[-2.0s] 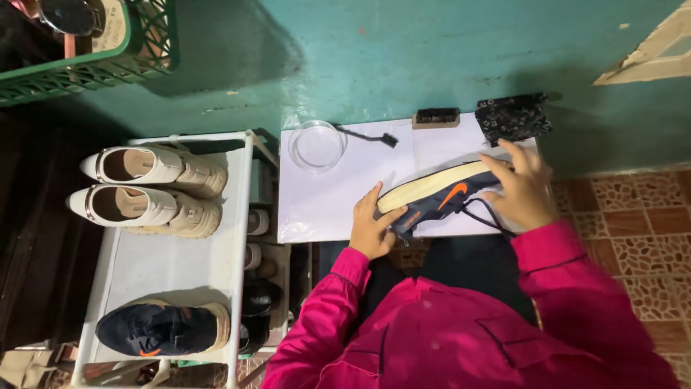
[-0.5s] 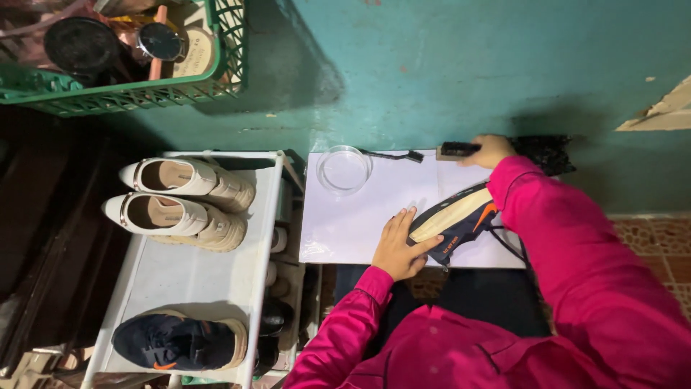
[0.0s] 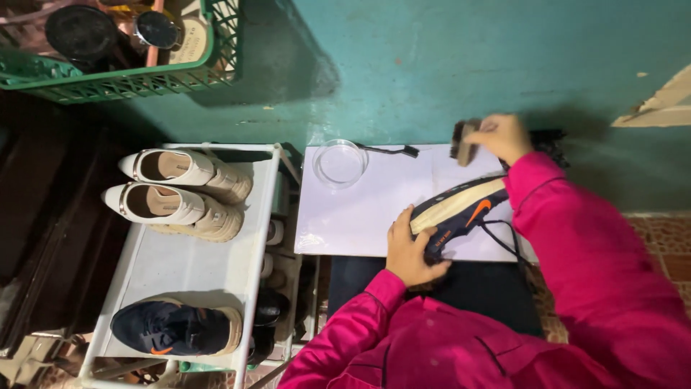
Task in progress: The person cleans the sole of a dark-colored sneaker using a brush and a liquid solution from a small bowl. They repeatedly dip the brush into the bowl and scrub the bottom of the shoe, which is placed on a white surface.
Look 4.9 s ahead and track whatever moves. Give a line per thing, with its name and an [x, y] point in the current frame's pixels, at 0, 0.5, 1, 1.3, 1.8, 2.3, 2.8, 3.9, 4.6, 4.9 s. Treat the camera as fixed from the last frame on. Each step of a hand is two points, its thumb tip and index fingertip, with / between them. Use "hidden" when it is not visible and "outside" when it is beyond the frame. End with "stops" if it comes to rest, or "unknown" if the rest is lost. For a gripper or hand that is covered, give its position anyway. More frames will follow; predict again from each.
navy sneaker with orange swoosh: [465, 211] [438, 172] [445, 184] [434, 191] [446, 169] stops
wooden shoe brush: [465, 142] [570, 154] [508, 167] [414, 150] [336, 153] [337, 167] stops
left hand: [446, 262]/[435, 228] [419, 214]/[406, 201] [426, 233]/[421, 207] [417, 238]/[416, 209] [414, 229]/[411, 211] [412, 230]/[410, 211] [410, 236]/[407, 214] stops
right hand: [467, 138]/[477, 131] [598, 144]/[582, 139] [509, 167]/[522, 160] [415, 153]/[430, 133] [343, 163]/[337, 146] [339, 175]/[332, 165] [335, 176]/[329, 166] [336, 178]/[331, 168] [336, 177]/[331, 169] [336, 174]/[328, 160]

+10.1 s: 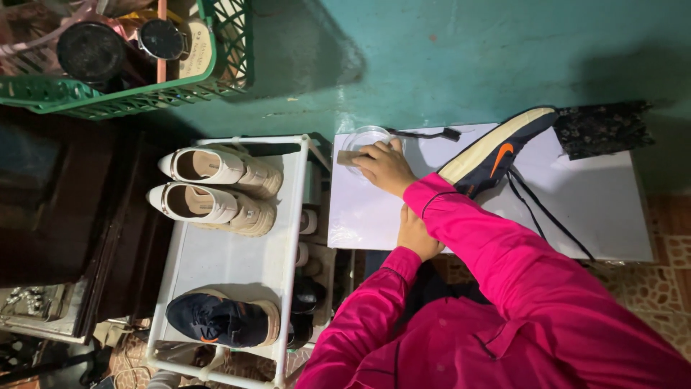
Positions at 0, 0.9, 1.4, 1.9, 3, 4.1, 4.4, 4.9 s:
navy sneaker with orange swoosh: [492, 153] [495, 158] [495, 175] [492, 166] stops
wooden shoe brush: [358, 158] [390, 142] [481, 178] [480, 182] [477, 176] [491, 174] [500, 164] [499, 160]
left hand: [444, 229]/[447, 210] [449, 226]/[456, 205] [450, 230]/[460, 208] [475, 228]/[431, 184] [470, 227]/[434, 183] stops
right hand: [358, 165]/[355, 162] [396, 149]/[391, 142] [489, 182]/[477, 179] [459, 191]/[473, 179] [454, 199]/[466, 169] [467, 194]/[484, 168] [474, 182]/[495, 158] [472, 181]/[489, 155]

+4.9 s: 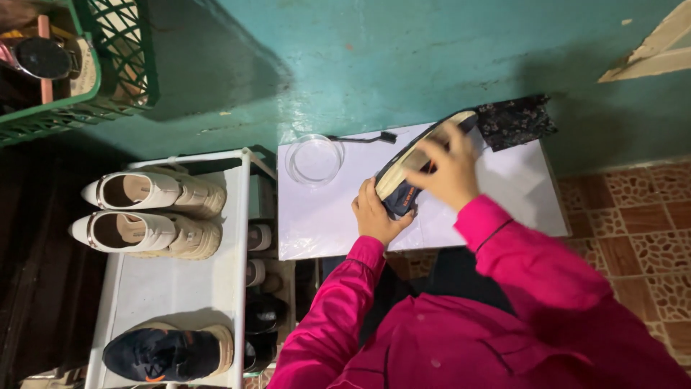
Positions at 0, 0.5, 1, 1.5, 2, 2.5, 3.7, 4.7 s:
wooden shoe brush: [428, 149] [441, 143] [452, 133] [442, 140] [429, 150] [478, 113] [429, 166] [417, 175]
right hand: [407, 171]/[417, 145] [419, 164]/[435, 134] [435, 150]/[465, 110] [424, 161]/[456, 117] [416, 171]/[444, 124] [459, 130]/[496, 79] [414, 188]/[438, 143] [397, 202]/[413, 170]

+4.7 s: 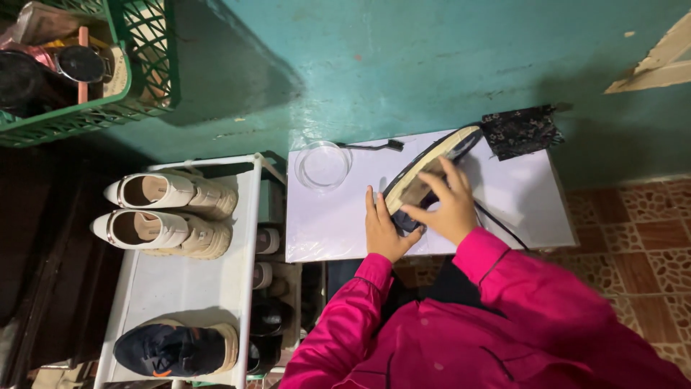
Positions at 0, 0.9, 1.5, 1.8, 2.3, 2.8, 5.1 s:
wooden shoe brush: [423, 182] [433, 181] [441, 164] [436, 160] [410, 178] [419, 168] [415, 170]
left hand: [422, 227]/[379, 189] [420, 227]/[379, 190] [419, 227]/[379, 190] [420, 227]/[378, 190] [420, 228]/[376, 189] [420, 227]/[375, 189] [348, 340]/[342, 343]
right hand: [403, 208]/[419, 176] [413, 202]/[435, 163] [424, 179]/[450, 143] [419, 174]/[443, 135] [397, 199]/[416, 148] [406, 187]/[424, 142] [399, 195]/[416, 168]

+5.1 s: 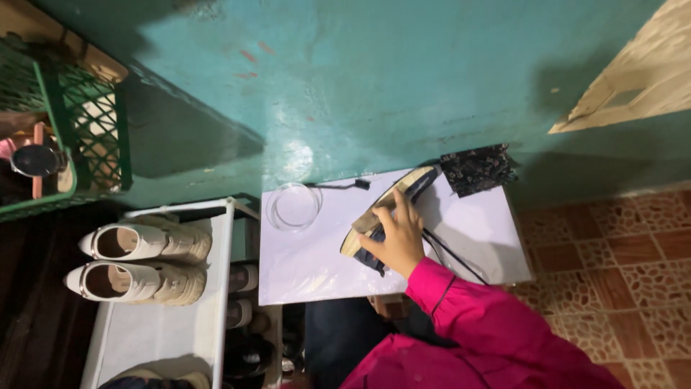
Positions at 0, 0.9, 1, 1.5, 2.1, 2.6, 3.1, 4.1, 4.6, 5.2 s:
wooden shoe brush: [375, 214] [377, 212] [377, 213] [380, 218] [375, 225] [386, 217] [407, 204] [416, 188] [434, 177] [439, 177]
left hand: [318, 382]/[314, 385] [419, 359]/[415, 349] [428, 369]/[420, 365] [381, 287]/[361, 264] [385, 269]/[342, 233] [384, 268]/[345, 235] stops
right hand: [361, 238]/[375, 213] [367, 234]/[379, 209] [366, 234]/[380, 210] [371, 240]/[380, 216] [364, 247]/[374, 211] [377, 236]/[388, 197] [395, 220]/[409, 188] [401, 201]/[426, 166] [419, 192]/[450, 155] [422, 191]/[456, 152]

